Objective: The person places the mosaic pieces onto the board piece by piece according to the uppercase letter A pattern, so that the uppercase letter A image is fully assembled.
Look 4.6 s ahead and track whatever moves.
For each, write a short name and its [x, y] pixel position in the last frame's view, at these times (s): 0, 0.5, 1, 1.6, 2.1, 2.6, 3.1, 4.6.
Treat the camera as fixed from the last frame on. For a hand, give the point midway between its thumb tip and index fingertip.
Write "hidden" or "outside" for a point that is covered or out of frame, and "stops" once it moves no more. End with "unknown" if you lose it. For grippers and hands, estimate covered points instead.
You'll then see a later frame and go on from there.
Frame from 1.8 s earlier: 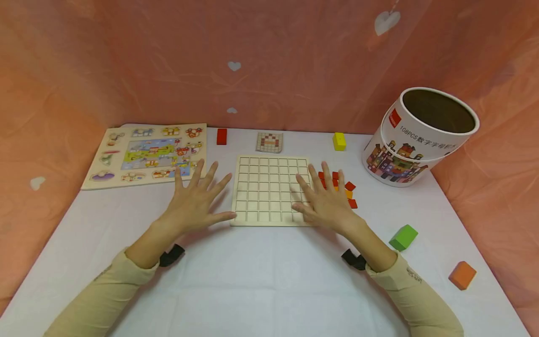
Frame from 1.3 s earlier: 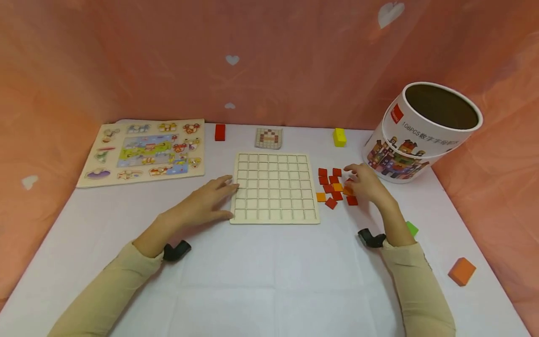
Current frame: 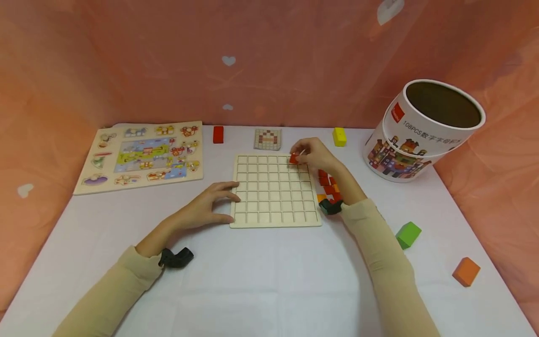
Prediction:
red square mosaic tile: [294, 159] [272, 158] stops
red square mosaic tile: [337, 172] [337, 172] [337, 172] [337, 172] [337, 172] [336, 172] [311, 161] [263, 167]
right hand: [291, 156] [267, 155] [269, 156] [318, 158] [334, 170] [333, 173] [306, 161] [263, 166]

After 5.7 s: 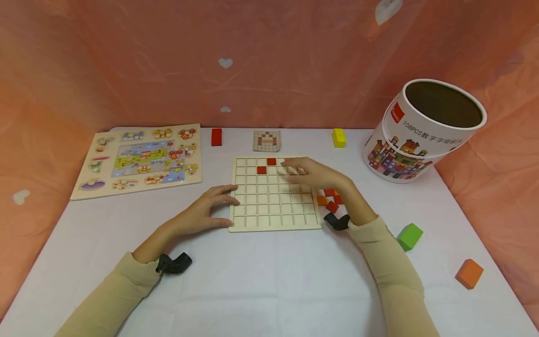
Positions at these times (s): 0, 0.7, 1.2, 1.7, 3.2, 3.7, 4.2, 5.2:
red square mosaic tile: hidden [322, 175] [322, 175] [290, 168] [282, 169] stops
right hand: [281, 172] [317, 172] [316, 173] [285, 164] [300, 168] [317, 179] [314, 182] [314, 183]

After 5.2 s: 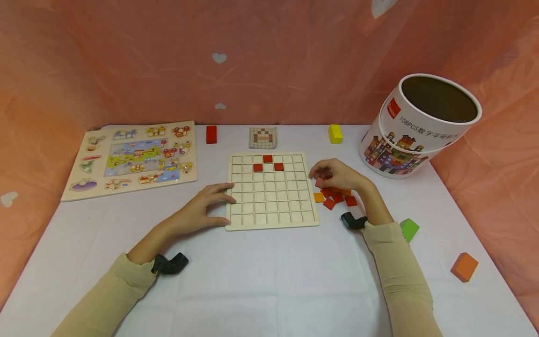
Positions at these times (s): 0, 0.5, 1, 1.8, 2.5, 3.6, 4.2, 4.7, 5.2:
red square mosaic tile: [320, 183] [291, 168] [250, 175] stops
red square mosaic tile: [331, 180] [331, 180] [331, 180] [331, 180] [331, 180] [329, 179] [270, 172] [250, 184] [250, 186]
right hand: [311, 180] [284, 167] [245, 171] [242, 174] [267, 170] [320, 177] [265, 171] [245, 182] [249, 186]

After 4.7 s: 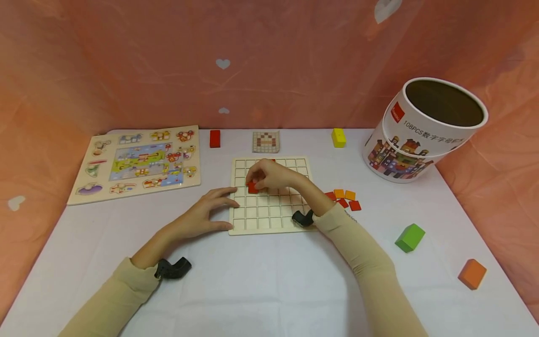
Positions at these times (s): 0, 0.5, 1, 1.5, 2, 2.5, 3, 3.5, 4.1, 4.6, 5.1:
red square mosaic tile: [355, 205] [355, 205] [355, 205] [355, 205] [354, 204] [354, 210] [353, 213] [318, 204] [259, 197] [252, 199] [251, 201]
right hand: [248, 186] [253, 190] [251, 206] [267, 201] [341, 200] [349, 207] [347, 213] [309, 207] [254, 196] [247, 197] [246, 200]

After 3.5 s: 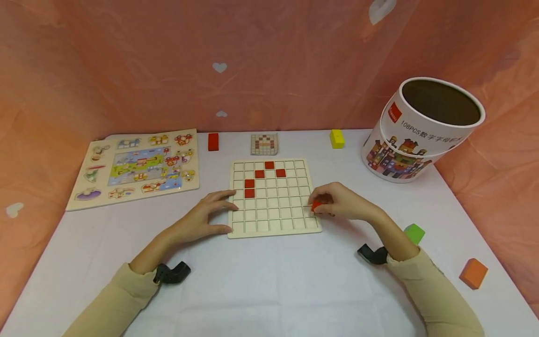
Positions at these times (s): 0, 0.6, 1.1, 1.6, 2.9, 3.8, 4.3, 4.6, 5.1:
red square mosaic tile: [317, 205] [257, 199] [251, 201] stops
red square mosaic tile: [329, 197] [329, 197] [329, 197] [329, 197] [329, 198] [331, 197] [302, 179] [292, 181] [292, 181]
right hand: [308, 208] [252, 199] [245, 200] [245, 203] [325, 194] [322, 194] [294, 178] [286, 178] [287, 179]

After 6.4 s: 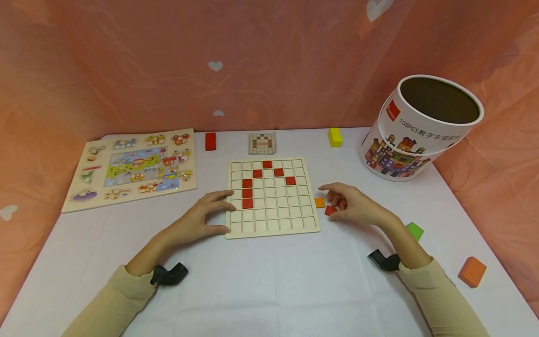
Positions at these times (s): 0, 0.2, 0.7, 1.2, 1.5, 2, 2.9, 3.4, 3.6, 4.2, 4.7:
red square mosaic tile: [330, 211] [329, 212] [330, 213] [322, 205] [301, 191] [292, 188] stops
right hand: [321, 204] [321, 206] [322, 213] [315, 206] [296, 191] [287, 186] [289, 189] [324, 198] [335, 205] [338, 210] [338, 209]

